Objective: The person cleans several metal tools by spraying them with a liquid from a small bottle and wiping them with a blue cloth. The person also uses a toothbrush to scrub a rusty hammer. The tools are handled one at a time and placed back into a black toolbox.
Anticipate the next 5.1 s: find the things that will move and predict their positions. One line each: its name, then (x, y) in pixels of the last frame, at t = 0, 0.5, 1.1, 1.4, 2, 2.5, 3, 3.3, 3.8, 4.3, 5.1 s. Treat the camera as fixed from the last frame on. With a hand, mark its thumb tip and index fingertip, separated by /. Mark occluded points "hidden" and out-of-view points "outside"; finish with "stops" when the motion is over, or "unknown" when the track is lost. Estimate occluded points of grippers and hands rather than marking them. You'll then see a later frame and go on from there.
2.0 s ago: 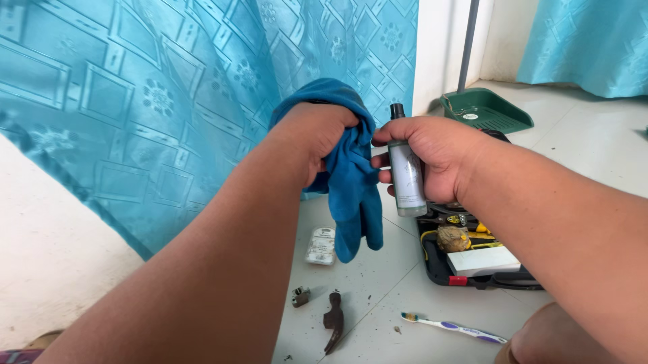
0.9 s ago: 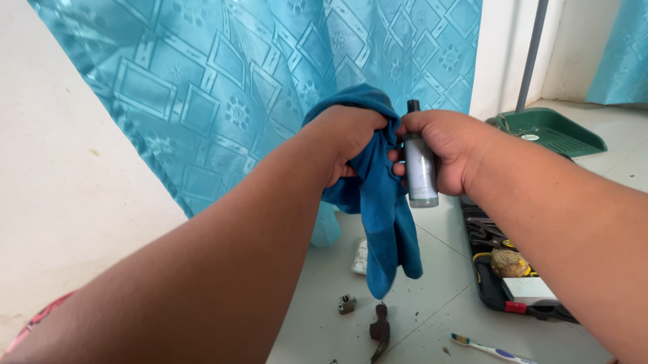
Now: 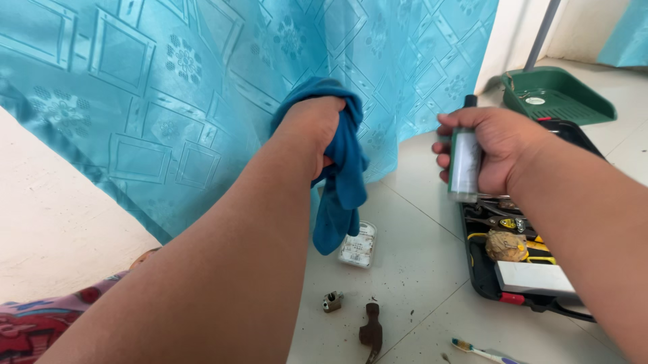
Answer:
blue cloth: (344, 167) (375, 164) (374, 169) (373, 129) (377, 129) (303, 201) (296, 233) (300, 240) (304, 255) (304, 250) (303, 220)
small spray bottle with black nozzle: (465, 157) (415, 176) (410, 143) (428, 112) (413, 99) (421, 178) (401, 289) (363, 306) (358, 345) (369, 328) (396, 192)
rusty claw hammer head: (372, 333) (372, 333) (372, 333) (372, 333) (372, 333) (372, 333) (372, 333) (372, 333) (372, 333) outside (383, 161)
left hand: (342, 92)/(335, 108) (365, 82)/(379, 116) (383, 97)/(387, 125) (385, 43)/(377, 94) (381, 50)/(396, 76) (343, 178)/(337, 182) (332, 217)/(321, 226) (332, 227)/(322, 234) (329, 243)/(317, 246) (327, 235)/(318, 237) (301, 175)/(307, 177)
right hand: (441, 118)/(439, 128) (390, 147)/(383, 153) (368, 112)/(370, 117) (393, 62)/(385, 76) (393, 30)/(386, 49) (402, 142)/(400, 154) (365, 277)/(376, 274) (362, 329)/(366, 312) outside/(369, 344) (378, 345)/(384, 336) (394, 147)/(389, 154)

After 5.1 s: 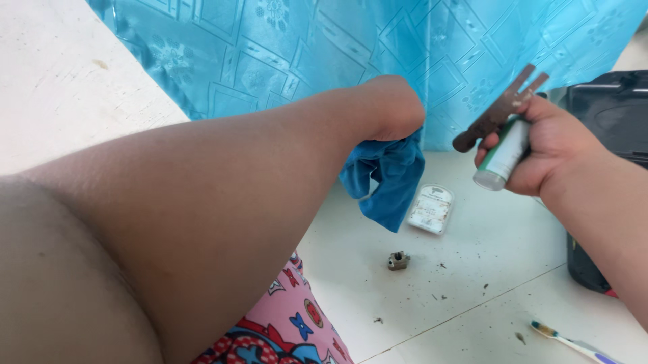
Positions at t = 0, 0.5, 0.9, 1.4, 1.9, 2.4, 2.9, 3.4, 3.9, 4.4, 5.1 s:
blue cloth: (390, 172) (448, 176) (462, 171) (445, 194) (457, 201) (454, 214) (456, 215) (456, 214) (457, 213) (454, 216) (452, 217)
small spray bottle with black nozzle: (504, 152) (539, 107) (548, 97) (550, 141) (613, 232) outside (634, 288) (640, 285) outside (576, 245) (528, 246)
rusty claw hammer head: (499, 109) (509, 56) (505, 48) (492, 83) (502, 91) (509, 100) (517, 102) (517, 103) (516, 106) (512, 106) (498, 111)
left hand: (394, 125)/(400, 129) (504, 107)/(503, 111) (528, 90)/(498, 89) (498, 117)/(482, 122) (500, 125)/(486, 127) (495, 137)/(480, 141) (497, 147)/(478, 154) (498, 147)/(477, 155) (497, 147)/(476, 154) (495, 150)/(476, 154) (494, 151)/(471, 157)
right hand: (512, 98)/(504, 106) (517, 65)/(507, 76) (518, 51)/(508, 61) (538, 73)/(510, 108) (542, 200)/(555, 207) (635, 272)/outside (610, 320)/(626, 318) (614, 314)/(635, 321) (578, 300)/(593, 308) (532, 228)/(547, 237) (512, 259)/(533, 225)

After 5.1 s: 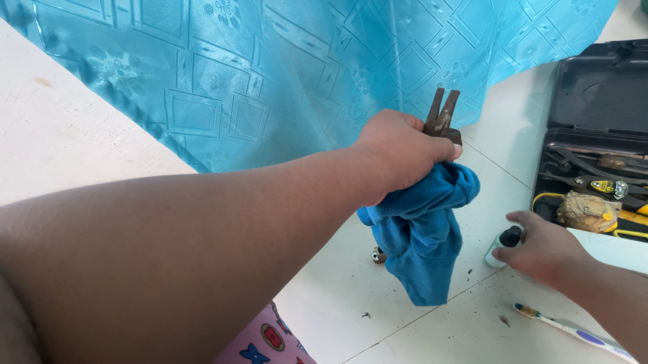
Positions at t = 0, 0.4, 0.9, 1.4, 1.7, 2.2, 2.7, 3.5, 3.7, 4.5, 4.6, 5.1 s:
blue cloth: (423, 222) (418, 224) (424, 188) (412, 204) (413, 205) (417, 172) (422, 131) (366, 127) (368, 130) (393, 131) (410, 136) (418, 132)
small spray bottle with black nozzle: (502, 248) (505, 271) stops
rusty claw hammer head: (440, 122) (437, 121) (424, 76) (419, 96) (422, 96) (415, 58) outside outside outside outside outside outside
white and purple toothbrush: (582, 335) (582, 335) (526, 345) (489, 342) (490, 326) (490, 286) (507, 22) (443, 47) (423, 57) (469, 61) (467, 59) (472, 47)
left hand: (460, 152)/(440, 159) (457, 151)/(437, 155) (448, 103)/(429, 108) (441, 124)/(425, 125) (442, 126)/(426, 127) (438, 85)/(416, 92) (403, 7)/(408, 37) (360, 15)/(374, 34) (355, 8)/(377, 30) (377, 12)/(395, 26) (387, 17)/(411, 21) (403, 3)/(426, 34)
right hand: (494, 255)/(514, 218) (540, 329)/(547, 326) (536, 363)/(528, 349) outside outside (459, 268)/(455, 255) (508, 14)/outside (439, 20)/(423, 25) (425, 55)/(412, 59) (447, 29)/(444, 47) (446, 24)/(444, 45) (461, 16)/(437, 29)

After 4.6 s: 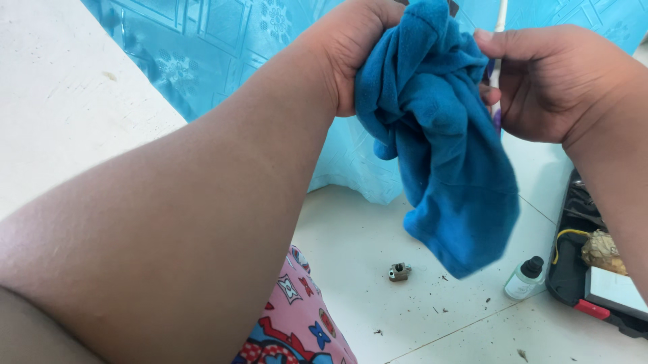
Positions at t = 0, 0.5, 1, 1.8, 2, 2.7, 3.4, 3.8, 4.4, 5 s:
blue cloth: (440, 131) (448, 129) (409, 81) (424, 102) (418, 109) (424, 134) (389, 210) (386, 208) (390, 212) (397, 219)
rusty claw hammer head: (450, 7) (469, 8) (488, 8) (521, 6) (508, 9) (451, 24) (453, 121) stops
white and purple toothbrush: (496, 66) (500, 58) (516, 71) (522, 53) (516, 56) (489, 82) (499, 83) (475, 99) (481, 119) (504, 101)
left hand: (432, 21)/(449, 30) (445, 12)/(461, 42) (370, 2)/(381, 38) (386, 13)/(388, 46) (417, 32)/(396, 37) (459, 2)/(478, 56) (444, 115)/(451, 137) (447, 121)/(455, 144) (441, 121)/(448, 146) (446, 118)/(452, 147)
right hand: (479, 36)/(473, 55) (491, 30)/(467, 43) outside/(488, 6) outside outside (465, 29)/(475, 63) (513, 114)/(501, 112) (488, 121)/(485, 106) (493, 145)/(488, 134) (520, 93)/(498, 142)

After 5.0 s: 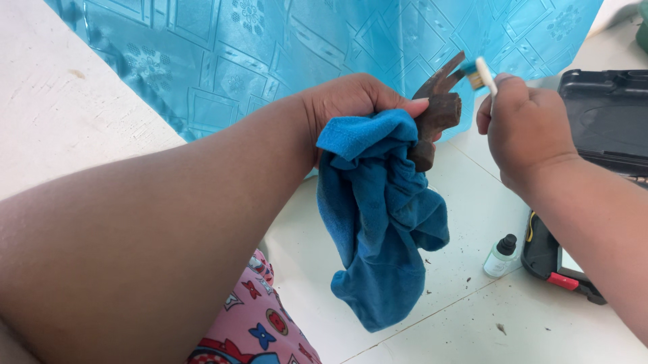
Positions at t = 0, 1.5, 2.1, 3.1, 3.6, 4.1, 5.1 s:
blue cloth: (381, 210) (394, 184) (396, 179) (412, 140) (406, 156) (406, 165) (411, 171)
rusty claw hammer head: (436, 109) (425, 79) (426, 76) (403, 31) (419, 47) (425, 55) (437, 55)
white and purple toothbrush: (489, 83) (476, 99) (495, 84) (504, 64) (483, 57) (492, 44) (483, 62)
left hand: (427, 104)/(435, 134) (427, 83)/(418, 117) (435, 82)/(422, 114) (410, 57)/(422, 83) (425, 56)/(433, 97) (433, 65)/(436, 100) (427, 66)/(437, 103)
right hand: (506, 73)/(483, 125) (487, 127)/(482, 123) (513, 77)/(493, 116) (518, 133)/(504, 92) (502, 54)/(484, 109) (514, 105)/(493, 82) (492, 78)/(480, 109)

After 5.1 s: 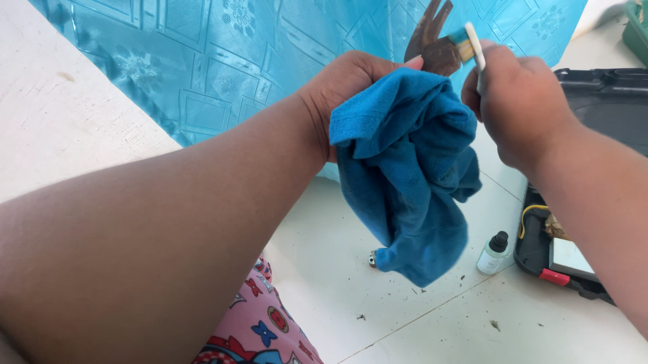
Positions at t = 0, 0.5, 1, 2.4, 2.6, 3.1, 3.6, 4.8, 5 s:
blue cloth: (407, 167) (408, 169) (401, 173) (412, 185) (404, 172) (381, 187) (384, 184) (443, 198) (446, 176)
rusty claw hammer head: (433, 49) (433, 51) (440, 67) (449, 78) (443, 78) (436, 91) (425, 79) (492, 40) (492, 30)
white and purple toothbrush: (478, 57) (480, 61) (483, 73) (536, 25) (502, 31) (479, 58) (463, 69) (511, 69) (510, 62)
left hand: (423, 60)/(433, 97) (424, 61)/(429, 101) (428, 74)/(445, 88) (449, 100)/(441, 104) (440, 113)/(426, 108) (417, 124)/(410, 113) (427, 107)/(413, 104) (485, 86)/(488, 113) (479, 67)/(488, 101)
right hand: (487, 73)/(475, 105) (485, 80)/(477, 106) (491, 98)/(488, 105) (534, 89)/(530, 80) (522, 34)/(509, 81) (505, 48)/(504, 89) (483, 55)/(485, 100) outside/(535, 10) outside

